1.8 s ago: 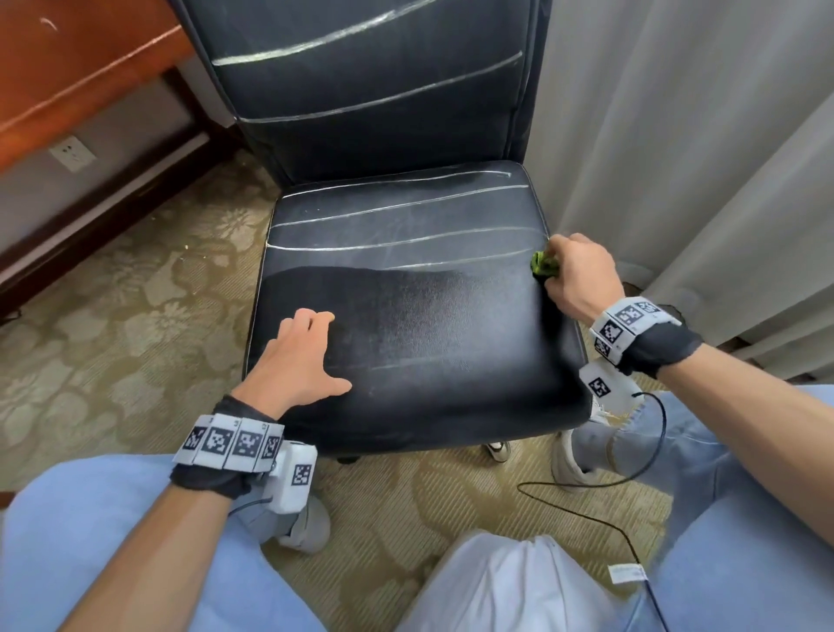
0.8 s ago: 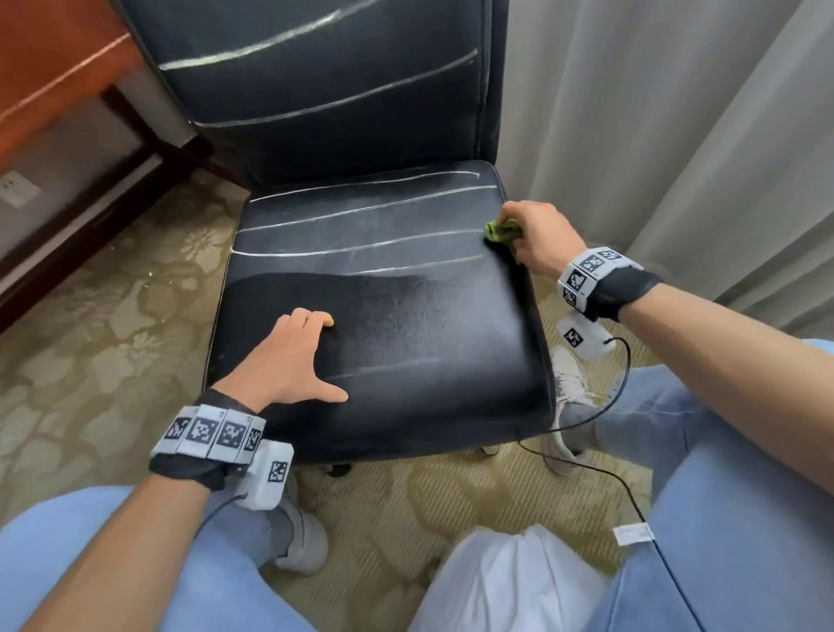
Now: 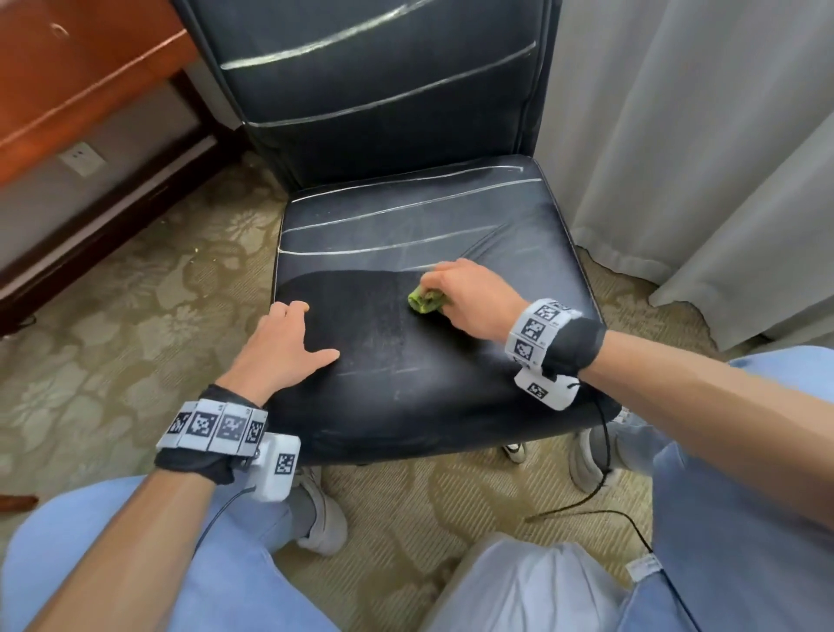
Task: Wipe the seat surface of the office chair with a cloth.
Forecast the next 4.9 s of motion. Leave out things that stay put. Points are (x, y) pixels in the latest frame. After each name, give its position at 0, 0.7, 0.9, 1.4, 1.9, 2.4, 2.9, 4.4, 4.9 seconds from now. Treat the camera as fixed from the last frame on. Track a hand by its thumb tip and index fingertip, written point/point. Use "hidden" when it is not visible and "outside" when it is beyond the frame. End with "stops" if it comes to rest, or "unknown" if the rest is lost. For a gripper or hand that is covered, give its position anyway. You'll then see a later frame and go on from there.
small green cloth: (425, 300) (451, 289) (455, 286) (484, 213) (395, 291) (499, 210) (371, 332) (418, 240) (317, 373)
black leather office chair: (414, 211) (414, 210) (417, 210) (410, 210) (411, 210) (410, 209) (393, 214) (357, 232) (359, 232)
left hand: (336, 351)/(301, 308) (338, 354)/(291, 313) (339, 355)/(292, 312) (325, 364)/(281, 311) (320, 367)/(270, 320) (321, 370)/(273, 323) (340, 400)/(291, 350) (318, 394)/(265, 347) (327, 392)/(279, 355)
right hand: (456, 304)/(432, 300) (481, 303)/(462, 297) (484, 288)/(456, 285) (490, 222)/(485, 218) (426, 288)/(396, 291) (512, 224)/(501, 216) (387, 332)/(367, 338) (441, 249)/(420, 244) (340, 357)/(304, 363)

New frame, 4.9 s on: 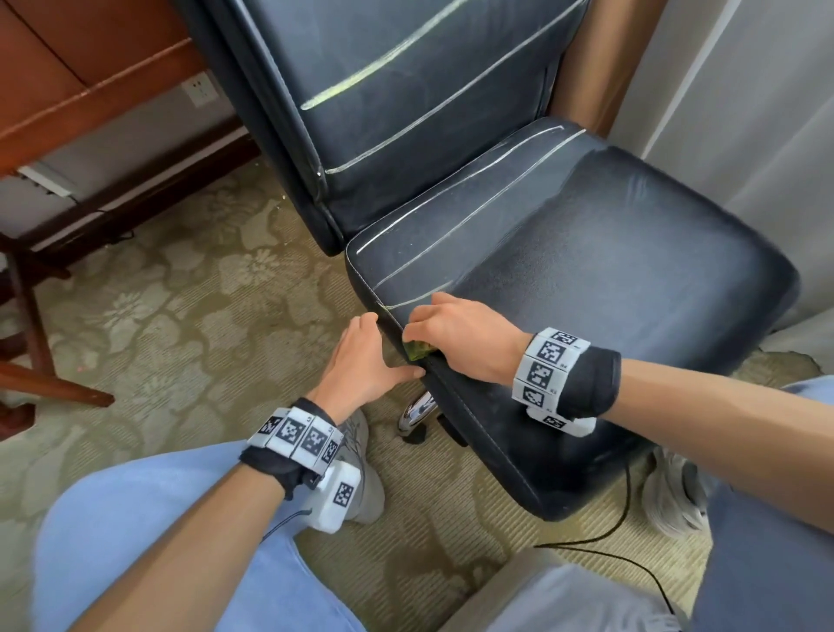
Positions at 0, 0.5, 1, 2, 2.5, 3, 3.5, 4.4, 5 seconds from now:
small green cloth: (418, 348) (455, 273) (404, 341) (371, 305) (440, 232) (425, 272) (448, 266) (632, 199) (659, 131)
black leather office chair: (489, 208) (487, 211) (474, 216) (467, 211) (467, 211) (477, 206) (488, 207) (508, 195) (507, 193)
left hand: (422, 370)/(377, 321) (425, 372)/(378, 315) (376, 372)/(384, 328) (325, 340)/(327, 299) (329, 330)/(333, 299) (421, 337)/(380, 298) (429, 337)/(367, 289) (492, 308)/(474, 247) (494, 315)/(484, 246)
right hand: (445, 337)/(407, 335) (475, 278)/(456, 272) (428, 329)/(394, 332) (391, 294)/(362, 302) (455, 238)/(443, 233) (444, 271)/(422, 264) (439, 288)/(457, 297) (633, 216)/(644, 199) (672, 141)/(662, 133)

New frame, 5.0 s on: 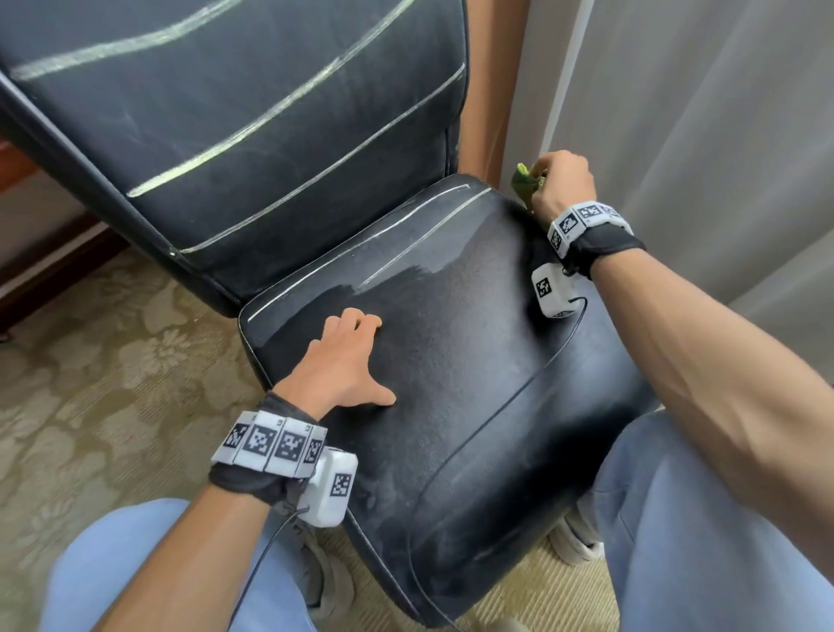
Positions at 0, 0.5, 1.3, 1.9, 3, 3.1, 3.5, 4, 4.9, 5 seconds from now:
small green cloth: (526, 185) (486, 195) (387, 275) (430, 249) (505, 184) (505, 183) (498, 185) (462, 192) (451, 203) (455, 200)
left hand: (395, 399)/(376, 323) (396, 395)/(378, 318) (355, 394)/(320, 338) (360, 392)/(326, 334) (360, 391)/(328, 338) (360, 390)/(327, 335) (359, 389)/(325, 333) (360, 389)/(327, 334) (344, 388)/(300, 332) (332, 393)/(288, 338)
right hand: (539, 194)/(530, 186) (479, 206)/(480, 191) (411, 275)/(392, 269) (439, 261)/(444, 251) (512, 198)/(507, 178) (506, 195)/(511, 168) (498, 192)/(501, 187) (465, 204)/(459, 192) (471, 215)/(444, 209) (474, 212)/(451, 206)

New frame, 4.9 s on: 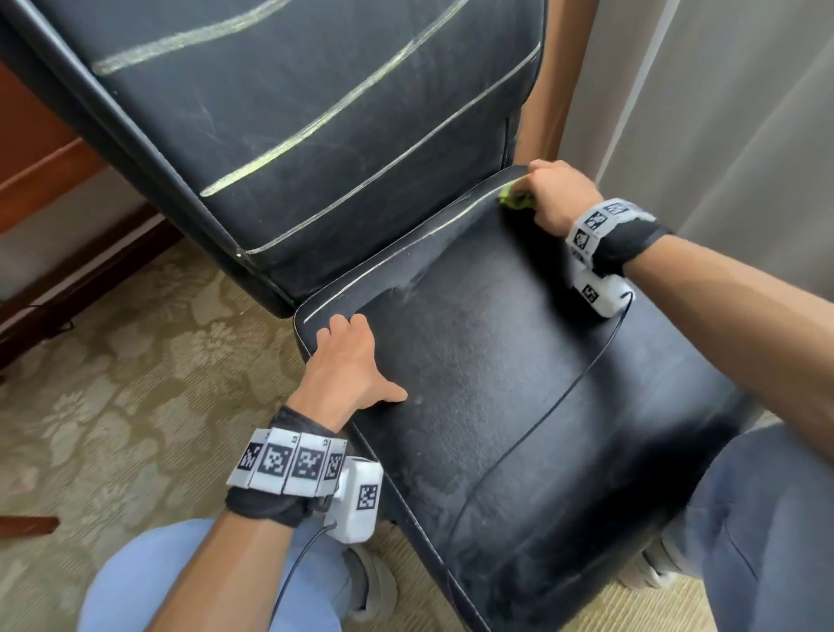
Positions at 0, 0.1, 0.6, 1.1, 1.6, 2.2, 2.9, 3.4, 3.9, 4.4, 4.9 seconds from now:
small green cloth: (516, 197) (520, 194) (365, 324) (342, 313) (300, 303) (296, 300) (340, 289) (528, 181) (442, 216) (437, 230) (437, 230)
black leather office chair: (446, 263) (444, 264) (438, 267) (423, 270) (419, 273) (424, 271) (435, 261) (448, 256) (444, 255) (439, 267) (437, 264)
left hand: (405, 392)/(359, 332) (393, 397)/(347, 338) (349, 421)/(306, 356) (349, 420)/(305, 368) (345, 416)/(304, 368) (345, 411)/(303, 360) (377, 398)/(335, 344) (409, 387)/(369, 321) stops
right hand: (538, 210)/(508, 203) (541, 207)/(515, 200) (398, 328)/(362, 333) (378, 316)/(345, 316) (330, 309)/(304, 309) (326, 314)/(307, 314) (371, 308)/(345, 283) (552, 196)/(545, 185) (464, 234)/(441, 224) (457, 254)/(438, 234) (462, 241)/(440, 227)

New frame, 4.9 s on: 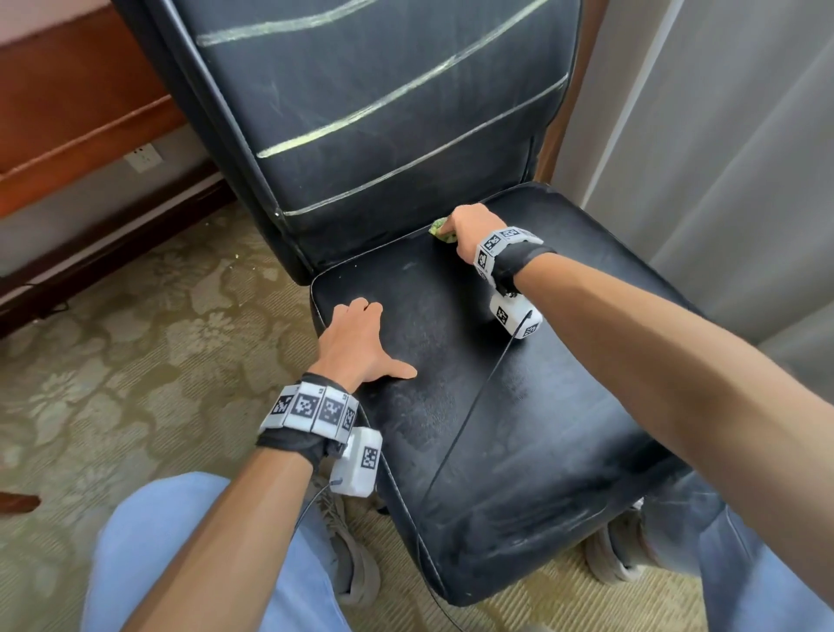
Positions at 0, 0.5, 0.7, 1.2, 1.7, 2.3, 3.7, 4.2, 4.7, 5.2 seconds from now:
small green cloth: (442, 231) (503, 194) (478, 211) (409, 257) (405, 268) (535, 191) (401, 317) (406, 427) (352, 351) (369, 430)
black leather office chair: (443, 258) (447, 250) (449, 252) (446, 252) (445, 253) (443, 251) (424, 271) (406, 313) (387, 315) (389, 324)
left hand: (416, 371)/(375, 310) (409, 362)/(374, 289) (409, 362)/(374, 290) (410, 365)/(374, 292) (410, 365)/(374, 293) (411, 365)/(375, 295) (392, 392)/(356, 330) (351, 443)/(347, 391) (313, 470)/(326, 405) (286, 462)/(322, 427)
right hand: (465, 242)/(445, 228) (520, 221)/(515, 199) (529, 221)/(533, 201) (437, 273)/(404, 265) (437, 275)/(398, 266) (548, 211)/(532, 195) (438, 324)/(395, 324) (425, 444)/(403, 438) (386, 360)/(347, 359) (401, 434)/(364, 440)

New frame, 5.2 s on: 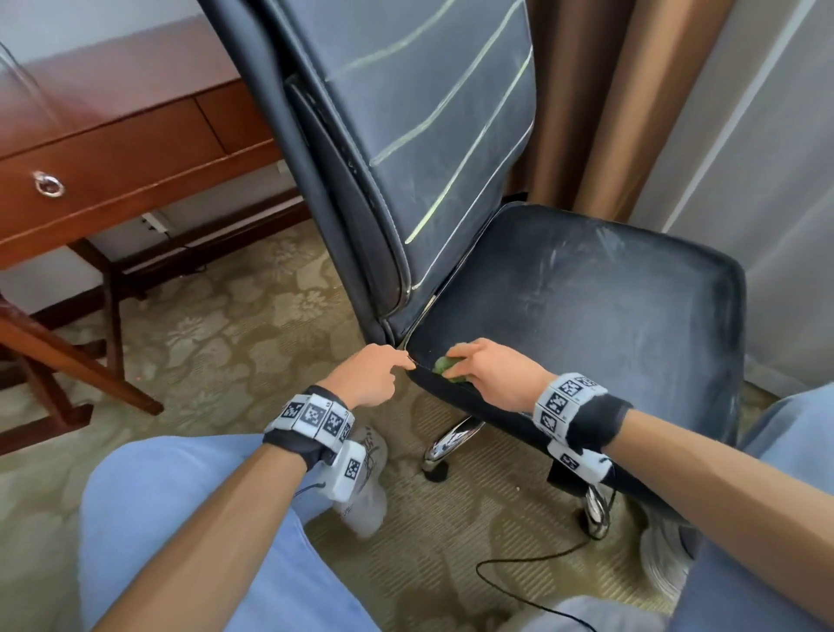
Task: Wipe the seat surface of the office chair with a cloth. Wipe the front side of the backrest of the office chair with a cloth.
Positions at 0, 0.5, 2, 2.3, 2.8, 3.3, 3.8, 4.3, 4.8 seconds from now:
small green cloth: (450, 367) (458, 231) outside outside outside outside outside outside outside
black leather office chair: (482, 284) (497, 282) (464, 205) (462, 199) (474, 184) (488, 168) (498, 154) (523, 121) (517, 144)
left hand: (388, 373)/(415, 358) (337, 226)/(334, 213) outside outside outside outside outside outside outside
right hand: (475, 375)/(444, 375) (463, 251)/(441, 226) outside outside outside outside outside outside outside

